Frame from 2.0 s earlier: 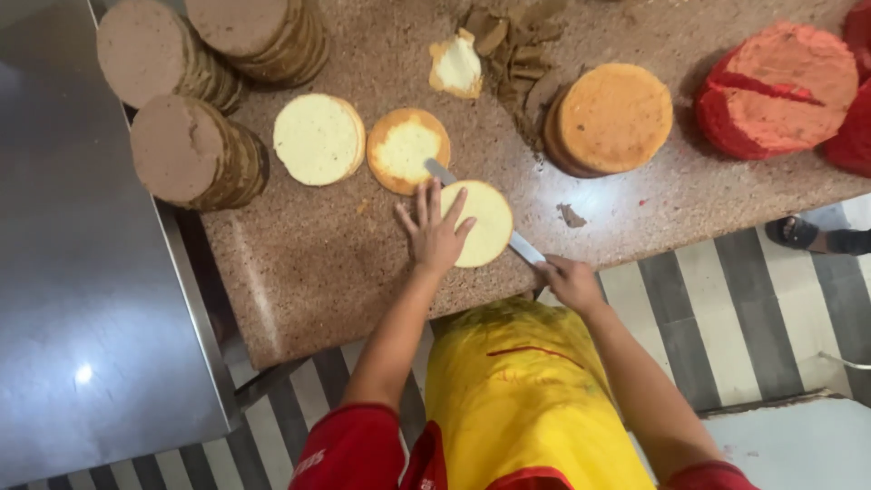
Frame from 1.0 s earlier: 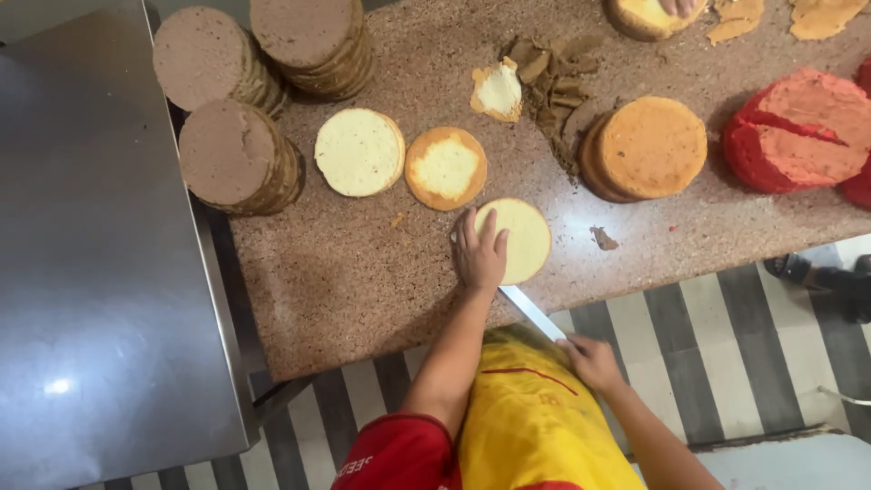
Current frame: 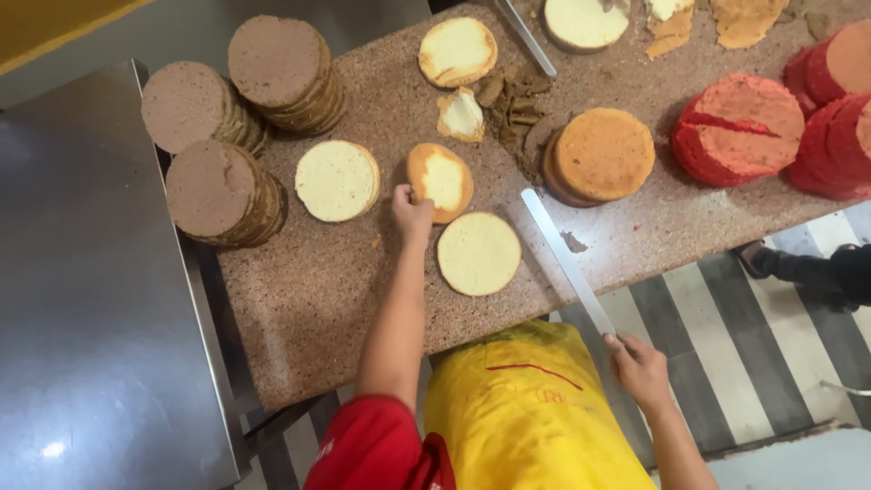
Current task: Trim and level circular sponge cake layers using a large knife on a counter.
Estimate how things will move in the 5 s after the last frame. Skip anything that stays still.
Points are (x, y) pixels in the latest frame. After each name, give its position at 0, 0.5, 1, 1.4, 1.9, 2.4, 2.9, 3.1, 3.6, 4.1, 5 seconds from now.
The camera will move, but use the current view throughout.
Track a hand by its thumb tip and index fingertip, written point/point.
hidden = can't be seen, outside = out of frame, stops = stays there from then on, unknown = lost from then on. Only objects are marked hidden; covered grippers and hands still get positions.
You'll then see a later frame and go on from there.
long cake knife with wooden handle: (574, 276) (561, 291) (562, 308) (551, 306) (478, 306) (522, 210) (568, 229) (557, 245) (562, 235) (526, 259) (507, 286)
pale round sponge cake: (479, 255) (479, 255) (484, 263) (405, 222) (333, 184) (342, 180) stops
thin sponge layer with golden rim: (440, 182) (470, 249) (483, 261) (404, 220) (331, 181) (340, 177) stops
golden round sponge cake: (606, 154) (606, 154) (606, 154) (606, 154) (606, 154) (606, 154) (609, 168) (609, 175) (506, 243) (500, 238) (500, 238)
left hand: (429, 205)/(419, 193) (475, 286)/(482, 272) (463, 255)/(454, 247) (385, 227)/(377, 214) (323, 203)/(320, 206) (382, 211)/(383, 212) (598, 184)/(553, 159) (591, 188)/(555, 174) (496, 233)/(480, 208) (522, 244)/(485, 200) (515, 255)/(493, 211)
right hand: (608, 337)/(605, 341) (592, 356)/(590, 343) (600, 354)/(585, 346) (594, 352)/(582, 348) (538, 341)/(527, 322) (545, 263)/(545, 259) (599, 264)/(594, 252) (596, 279)/(587, 259) (608, 284)/(604, 272) (556, 292)/(553, 279) (539, 313)/(534, 305)

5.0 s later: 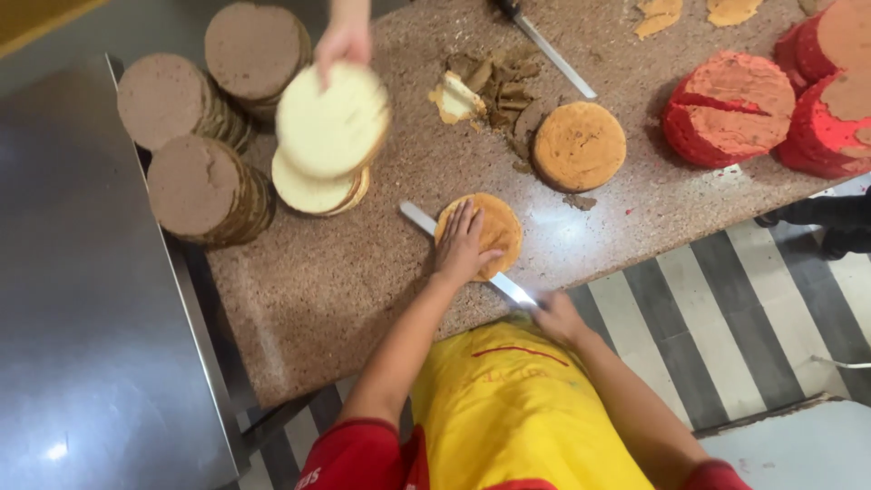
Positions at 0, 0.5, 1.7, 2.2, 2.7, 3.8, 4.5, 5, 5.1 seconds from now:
long cake knife with wooden handle: (495, 279) (476, 290) (498, 222) (531, 250) (557, 248) (489, 271) (491, 295) (570, 251) (571, 252)
golden crust trimming: hidden (481, 236) (518, 135) stops
thin sponge layer with browned edges: hidden hidden hidden hidden hidden hidden (453, 201) (424, 168) (424, 168)
left hand: (502, 249)/(479, 204) (477, 239)/(467, 222) (472, 193)/(447, 185) (487, 223)/(484, 198) (485, 224)/(483, 199) (478, 217)/(470, 196) (437, 186)/(429, 171) (529, 211)/(515, 185) (528, 207)/(512, 183)
right hand: (528, 307)/(522, 298) (526, 310)/(521, 296) (532, 255)/(530, 251) (562, 273)/(564, 263) (599, 285)/(600, 274) (516, 294)/(511, 289) (540, 323)/(542, 318) (609, 299)/(611, 292) (607, 298)/(607, 291)

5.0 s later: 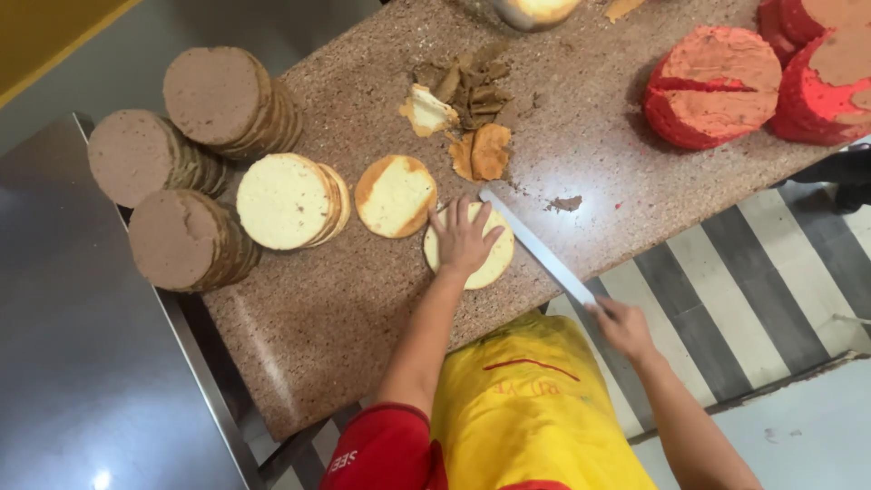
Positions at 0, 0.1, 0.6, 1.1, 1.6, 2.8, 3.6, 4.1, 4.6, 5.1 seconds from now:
long cake knife with wooden handle: (548, 261) (549, 263) (516, 268) (507, 275) (499, 288) (572, 239) (549, 278) (561, 271) (464, 297) (499, 200)
golden round sponge cake: (470, 245) (470, 245) (470, 245) (470, 245) (470, 245) (470, 245) (474, 237) (491, 256) (264, 206) (272, 195)
thin sponge layer with browned edges: (396, 196) (396, 196) (396, 196) (396, 196) (396, 196) (410, 174) (474, 234) (492, 253) (263, 203) (270, 194)
left hand: (501, 227)/(485, 201) (499, 223)/(482, 200) (475, 212)/(445, 203) (482, 232)/(469, 207) (491, 235)/(480, 213) (414, 204)/(408, 189) (467, 234)/(430, 216) (481, 251)/(460, 234) (263, 210)/(260, 200) (254, 229)/(265, 218)
right hand: (590, 307)/(593, 299) (588, 307)/(588, 299) (535, 286)/(533, 283) (535, 295)/(535, 283) (533, 314)/(539, 313) (606, 302)/(608, 298) (585, 323)/(575, 317) (594, 321)/(579, 315) (516, 325)/(507, 313) (521, 222)/(516, 216)

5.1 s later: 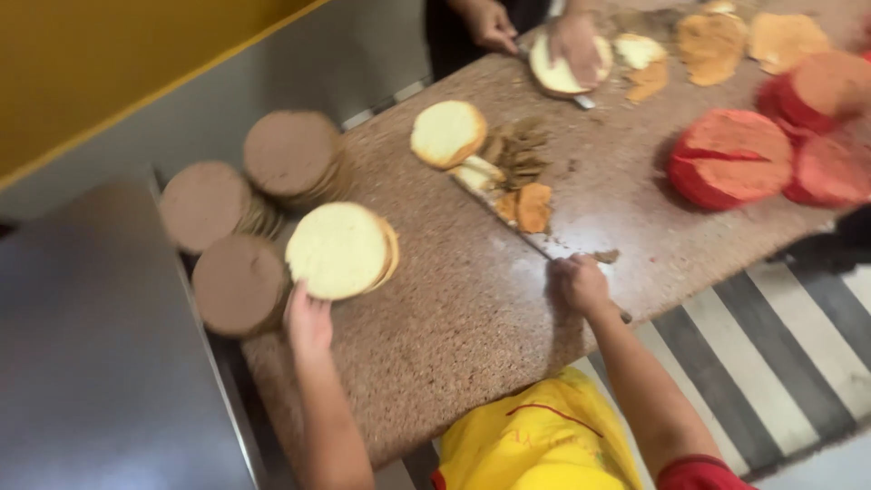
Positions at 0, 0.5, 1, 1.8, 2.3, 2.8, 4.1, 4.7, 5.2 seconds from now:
long cake knife with wooden handle: (539, 249) (578, 251) (628, 266) (566, 287) (556, 316) (653, 264) (571, 279) (560, 288) (531, 298)
cracked red sponge cake: (731, 159) (731, 159) (718, 154) (571, 236) (532, 263) stops
left hand: (299, 282)/(307, 271) (493, 281)/(480, 264) (724, 153)/(695, 93) (553, 231)/(527, 218) (562, 288)/(518, 224) (556, 284)/(519, 220) (561, 257)/(531, 227) (571, 271)/(535, 229) (553, 277)/(526, 242)
right hand: (563, 269)/(556, 264) (604, 265)/(601, 264) (659, 276)/(651, 269) (600, 290)/(599, 285) (577, 324)/(562, 316) (713, 327)/(710, 306) (609, 307)/(600, 300) (580, 302)/(575, 292) (570, 316)/(562, 307)

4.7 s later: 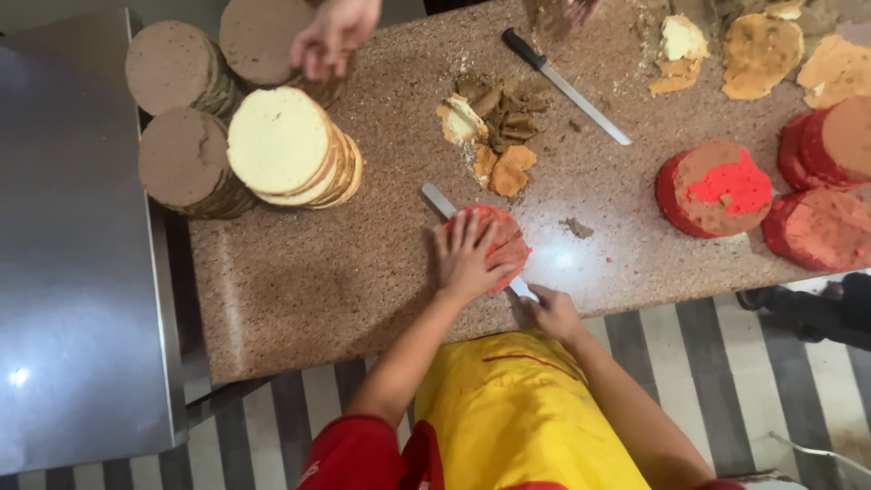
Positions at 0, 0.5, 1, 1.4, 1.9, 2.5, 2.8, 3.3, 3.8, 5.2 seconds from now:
long cake knife with wooden handle: (510, 279) (479, 280) (457, 307) (463, 310) (524, 311) (548, 280) (532, 281) (524, 276) (521, 311) (556, 209)
red and brown crust trimming: hidden hidden hidden (498, 246) (559, 170) (634, 117) stops
left hand: (518, 265)/(497, 213) (500, 266)/(484, 224) (506, 266)/(485, 216) (491, 282)/(471, 211) (522, 158)/(509, 123) (513, 243)/(498, 205) (512, 245)/(494, 207) (508, 263)/(493, 216) (505, 261)/(494, 221) (422, 246)/(414, 235)
right hand: (524, 298)/(525, 287) (510, 308)/(507, 297) (493, 327)/(489, 315) (502, 334)/(495, 315) (536, 323)/(535, 314) (577, 323)/(572, 314) (562, 324)/(557, 317) (547, 306)/(544, 292) (547, 342)/(545, 328) (497, 262)/(506, 258)

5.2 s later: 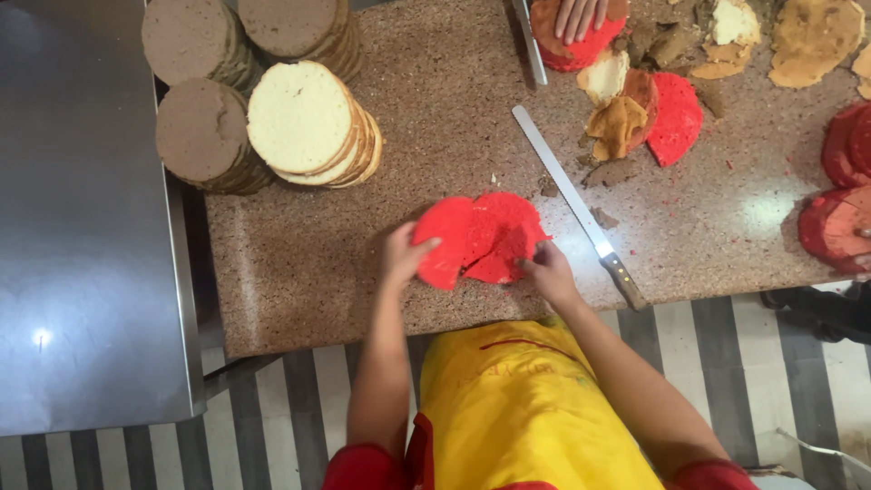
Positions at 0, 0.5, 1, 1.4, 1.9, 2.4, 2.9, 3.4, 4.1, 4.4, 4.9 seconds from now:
long cake knife with wooden handle: (580, 208) (583, 207) (587, 254) (574, 273) (559, 284) (545, 272) (539, 306) (513, 306) (603, 197) stops
wide red half-round cake slice: (438, 241) (360, 266) stops
narrow red half-round cake slice: (472, 234) (421, 261) stops
left hand: (439, 241)/(431, 228) (408, 252)/(387, 237) (521, 239)/(484, 195) (536, 240)/(519, 198) (535, 235)/(519, 200) (519, 246)/(501, 208) (523, 252)/(499, 208) (519, 251)/(496, 207) (511, 232)/(485, 191) (499, 231)/(488, 218) (471, 269)/(466, 254)
right hand: (516, 260)/(525, 256) (584, 246)/(606, 220) (605, 316)/(610, 291) (605, 332)/(599, 322) (587, 335)/(584, 326) (575, 318)/(573, 307) (574, 356)/(574, 339) (557, 349)/(557, 340) (603, 248)/(621, 228) (530, 263)/(549, 255) (552, 223)/(552, 217)

